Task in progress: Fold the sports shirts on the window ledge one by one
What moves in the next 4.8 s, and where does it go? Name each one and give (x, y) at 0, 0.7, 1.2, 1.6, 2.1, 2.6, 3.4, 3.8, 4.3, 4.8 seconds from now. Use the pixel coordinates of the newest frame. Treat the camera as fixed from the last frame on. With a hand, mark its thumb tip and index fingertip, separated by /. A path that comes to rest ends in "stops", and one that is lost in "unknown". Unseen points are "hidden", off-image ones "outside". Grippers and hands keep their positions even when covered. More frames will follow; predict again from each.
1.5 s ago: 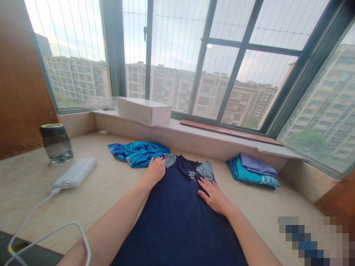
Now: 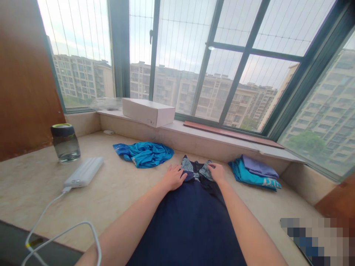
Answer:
navy sports shirt: (187, 220) (190, 232) (193, 224) (189, 216) (187, 232) (188, 233) (192, 219) (195, 207) (198, 218) (195, 210)
left hand: (186, 174)/(186, 171) (193, 173)/(189, 166) (191, 161)/(189, 162) (187, 151)/(189, 149) (166, 199)/(179, 196) (178, 192)/(181, 190) (179, 158)/(179, 157) (169, 182)/(175, 175) (158, 226)/(165, 225) (155, 213)/(167, 205)
right hand: (208, 165)/(207, 164) (216, 194)/(210, 190) (225, 170)/(223, 169) (224, 166)/(223, 163) (225, 220)/(221, 216) (217, 238)/(205, 232) (227, 173)/(223, 171) (234, 195)/(226, 189) (251, 248)/(240, 242) (228, 249)/(214, 236)

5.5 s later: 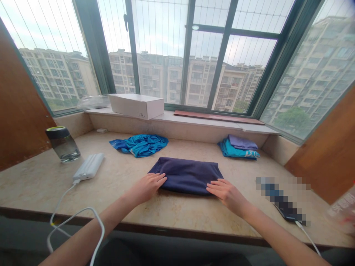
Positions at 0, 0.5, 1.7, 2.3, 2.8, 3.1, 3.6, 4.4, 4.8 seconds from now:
navy sports shirt: (186, 176) (186, 181) (191, 164) (191, 159) (193, 159) (193, 176) (190, 174) (190, 169) (189, 167)
left hand: (158, 187)/(168, 181) (180, 188)/(186, 175) (176, 177)/(184, 164) (182, 178)/(188, 168) (182, 171)/(188, 170) (184, 158)/(184, 157) (178, 155)/(178, 148) (180, 162)/(184, 159) (185, 172)/(187, 165)
right hand: (218, 191)/(205, 189) (192, 180)/(189, 169) (191, 190)/(187, 179) (192, 180)/(187, 179) (204, 164)/(200, 167) (207, 158)/(202, 157) (201, 167)/(200, 155) (195, 168)/(192, 165) (198, 187)/(191, 168)

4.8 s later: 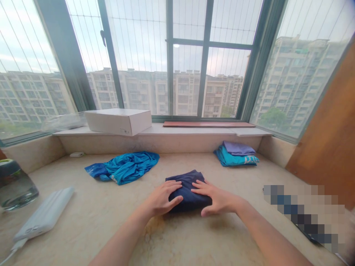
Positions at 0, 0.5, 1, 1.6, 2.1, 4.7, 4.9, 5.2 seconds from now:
navy sports shirt: (187, 191) (196, 190) (187, 189) (210, 162) (238, 151) stops
turquoise sports shirt: (129, 166) (129, 166) (129, 166) (129, 166) (129, 166) (210, 186) (194, 197) (186, 210)
left hand: (183, 199)/(185, 187) (183, 202)/(184, 180) (176, 178)/(175, 177) (172, 176)/(174, 179) (180, 178)/(180, 184) (189, 196)/(187, 204) (178, 182)/(185, 190) (183, 188)/(176, 171)
right hand: (201, 218)/(190, 190) (202, 185)/(199, 188) (211, 172)/(195, 177) (218, 156)/(217, 152) (250, 148)/(251, 143) (233, 163)/(222, 163) unknown

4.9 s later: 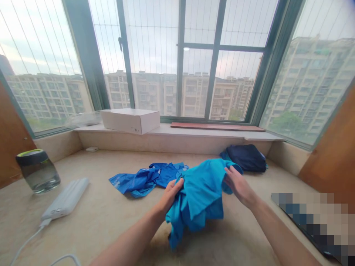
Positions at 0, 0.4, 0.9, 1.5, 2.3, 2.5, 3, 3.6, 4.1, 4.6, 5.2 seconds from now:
turquoise sports shirt: (199, 196) (190, 208) (193, 212) (187, 216) (189, 220) (187, 220) (185, 210) (181, 202) (179, 199) (174, 196) (176, 204)
royal blue sports shirt: (146, 180) (146, 180) (146, 180) (136, 177) (118, 174) stops
left hand: (184, 180)/(190, 189) (189, 186)/(182, 170) (189, 188)/(191, 183) (160, 171)/(160, 169) (185, 194)/(189, 177) (176, 175)/(176, 170) (163, 173)/(164, 165) (172, 174)/(171, 166) outside/(188, 257) (141, 228)/(146, 213) (81, 239)/(91, 223)

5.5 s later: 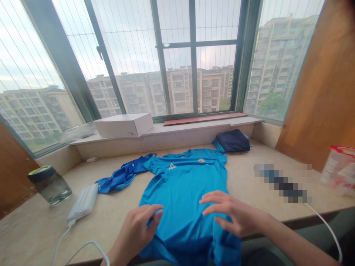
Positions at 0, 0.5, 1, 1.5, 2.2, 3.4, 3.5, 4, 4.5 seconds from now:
turquoise sports shirt: (186, 198) (191, 195) (188, 185) (188, 186) (192, 190) (187, 192) (187, 192) (187, 194) (187, 195)
left hand: (162, 212)/(164, 210) (176, 176)/(178, 175) (173, 155)/(170, 155) (178, 158)/(175, 154) (176, 171)/(173, 164) (159, 168)/(157, 163) (159, 169)/(159, 165) (157, 166)/(153, 161) (161, 170)/(157, 164)
right hand: (216, 219)/(202, 214) (204, 176)/(203, 178) (185, 156)/(185, 152) (188, 152)/(187, 149) (214, 161)/(217, 162) (200, 170)/(197, 166) (200, 171)/(197, 167) (203, 165)/(201, 160) (201, 165)/(201, 159)

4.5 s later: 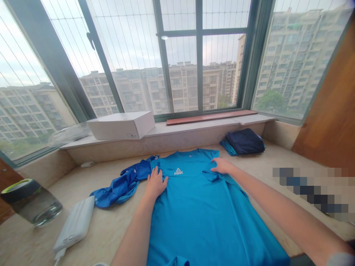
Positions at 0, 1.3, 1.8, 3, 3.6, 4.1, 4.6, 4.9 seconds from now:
left hand: (167, 177)/(162, 170) (162, 174)/(164, 172) (163, 175)/(164, 173) (160, 172)/(161, 170) (158, 169)/(158, 165) (163, 171)/(164, 168) (166, 172)/(166, 170) (167, 177)/(165, 170)
right hand: (212, 170)/(211, 163) (211, 162)/(209, 163) (219, 169)/(219, 162) (225, 147)/(222, 147) (200, 167)/(197, 160) (209, 154)/(205, 152) (212, 150)/(211, 150) (196, 167)/(197, 160)

